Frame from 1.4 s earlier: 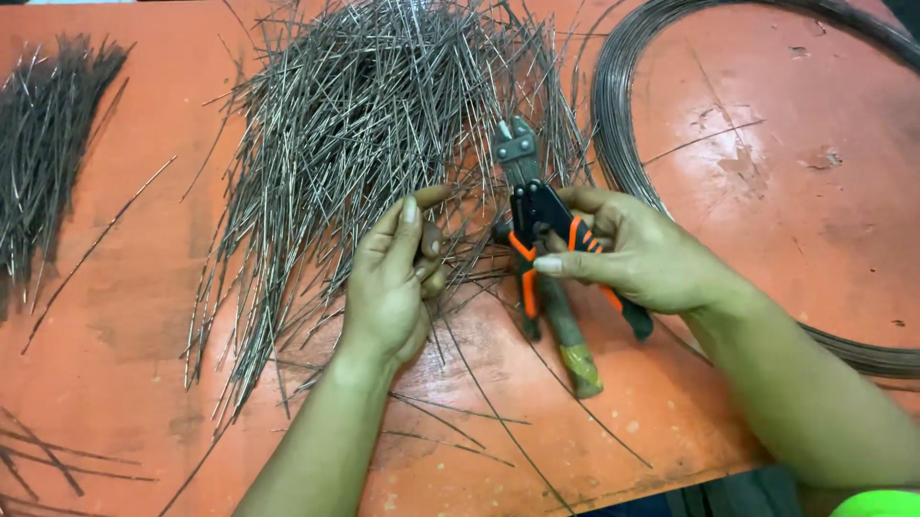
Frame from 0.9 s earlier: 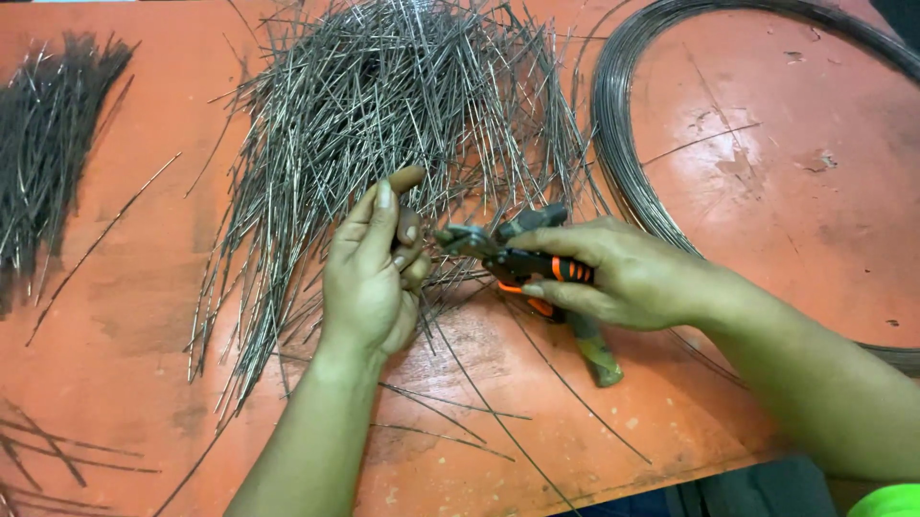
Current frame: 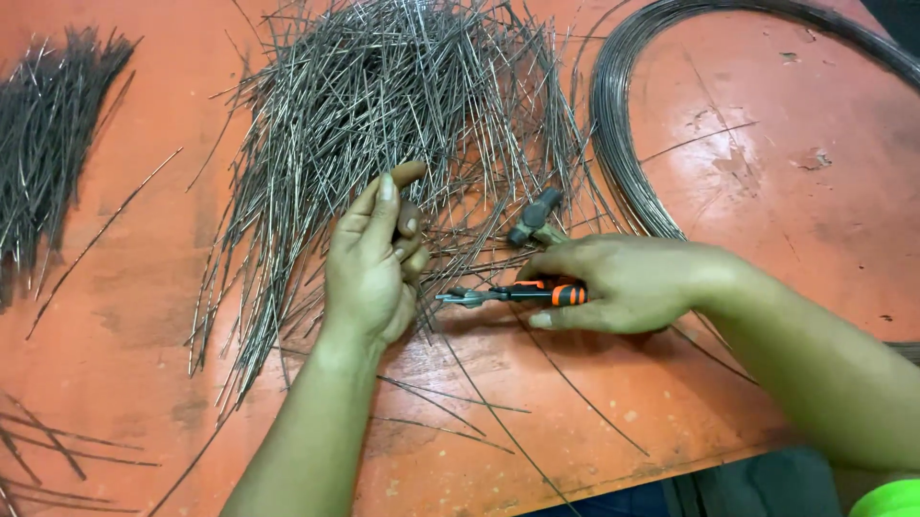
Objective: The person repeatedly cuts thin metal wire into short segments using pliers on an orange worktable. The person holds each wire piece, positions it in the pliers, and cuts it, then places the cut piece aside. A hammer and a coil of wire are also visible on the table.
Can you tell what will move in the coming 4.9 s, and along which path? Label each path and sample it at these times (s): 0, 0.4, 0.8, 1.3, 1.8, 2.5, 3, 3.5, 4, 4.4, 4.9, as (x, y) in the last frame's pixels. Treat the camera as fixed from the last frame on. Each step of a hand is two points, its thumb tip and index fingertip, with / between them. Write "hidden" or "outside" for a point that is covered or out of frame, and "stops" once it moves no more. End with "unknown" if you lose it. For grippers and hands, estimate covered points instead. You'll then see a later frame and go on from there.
orange and black cutting pliers: (529, 293) (554, 302) (552, 268) (525, 267) (526, 278) (521, 280) (526, 284) (543, 207) (546, 188) (550, 199) (553, 194)
small hammer: (566, 250) (572, 250) (570, 246) (570, 246) (570, 246) (570, 246) (570, 246) (599, 241) stops
long thin wire strand: (424, 304) (421, 296) (441, 260) (419, 251) (425, 242) (428, 247) (461, 319) (501, 342) (507, 343) (494, 355) (480, 355)
left hand: (389, 180)/(417, 162) (378, 167)/(408, 150) (406, 114)/(435, 96) (389, 105)/(417, 81) (402, 102)/(429, 86) (409, 105)/(436, 91) (376, 141)/(400, 125) (452, 255)/(482, 242) (481, 270)/(510, 263) (484, 276)/(508, 282) (466, 265)/(490, 278)
right hand: (540, 323)/(525, 289) (585, 334)/(541, 300) (571, 298)/(520, 262) (549, 293)/(506, 259) (549, 301)/(510, 276) (545, 307)/(519, 292) (564, 306)/(545, 292) (546, 246)/(536, 226) (550, 223)/(537, 193) (563, 247)/(544, 221) (555, 239)/(572, 231)

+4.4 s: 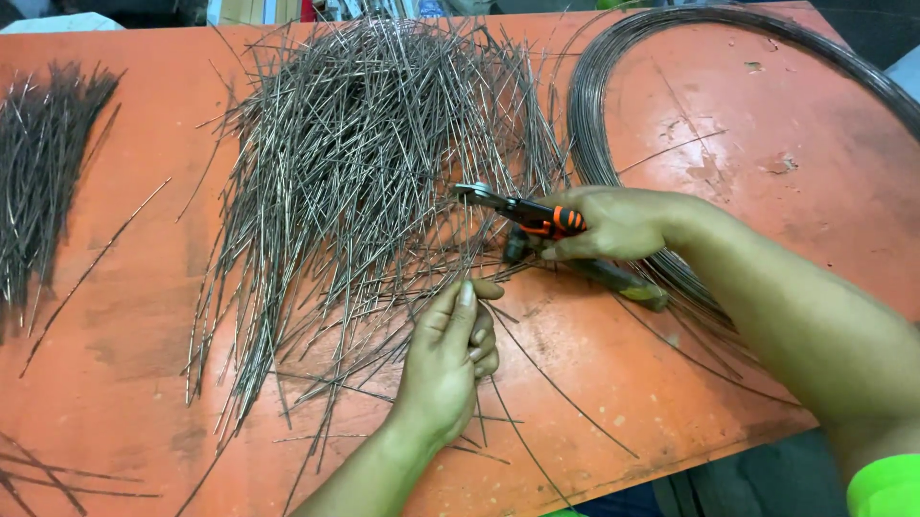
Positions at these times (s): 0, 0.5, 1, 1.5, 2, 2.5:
orange and black cutting pliers: (532, 214) (534, 209) (530, 286) (529, 301) (520, 308) (537, 226)
long thin wire strand: (486, 366) (473, 367) (419, 305) (423, 299) (420, 302) (498, 330)
left hand: (472, 291)/(496, 297) (454, 282)/(478, 293) (372, 192)/(400, 195) (370, 174)/(398, 174) (368, 175)/(396, 174) (387, 202)/(417, 186)
right hand: (547, 260)/(527, 235) (538, 252)/(555, 244) (546, 303)/(536, 286) (551, 326)/(538, 312) (544, 332)/(526, 320) (568, 254)/(546, 230)

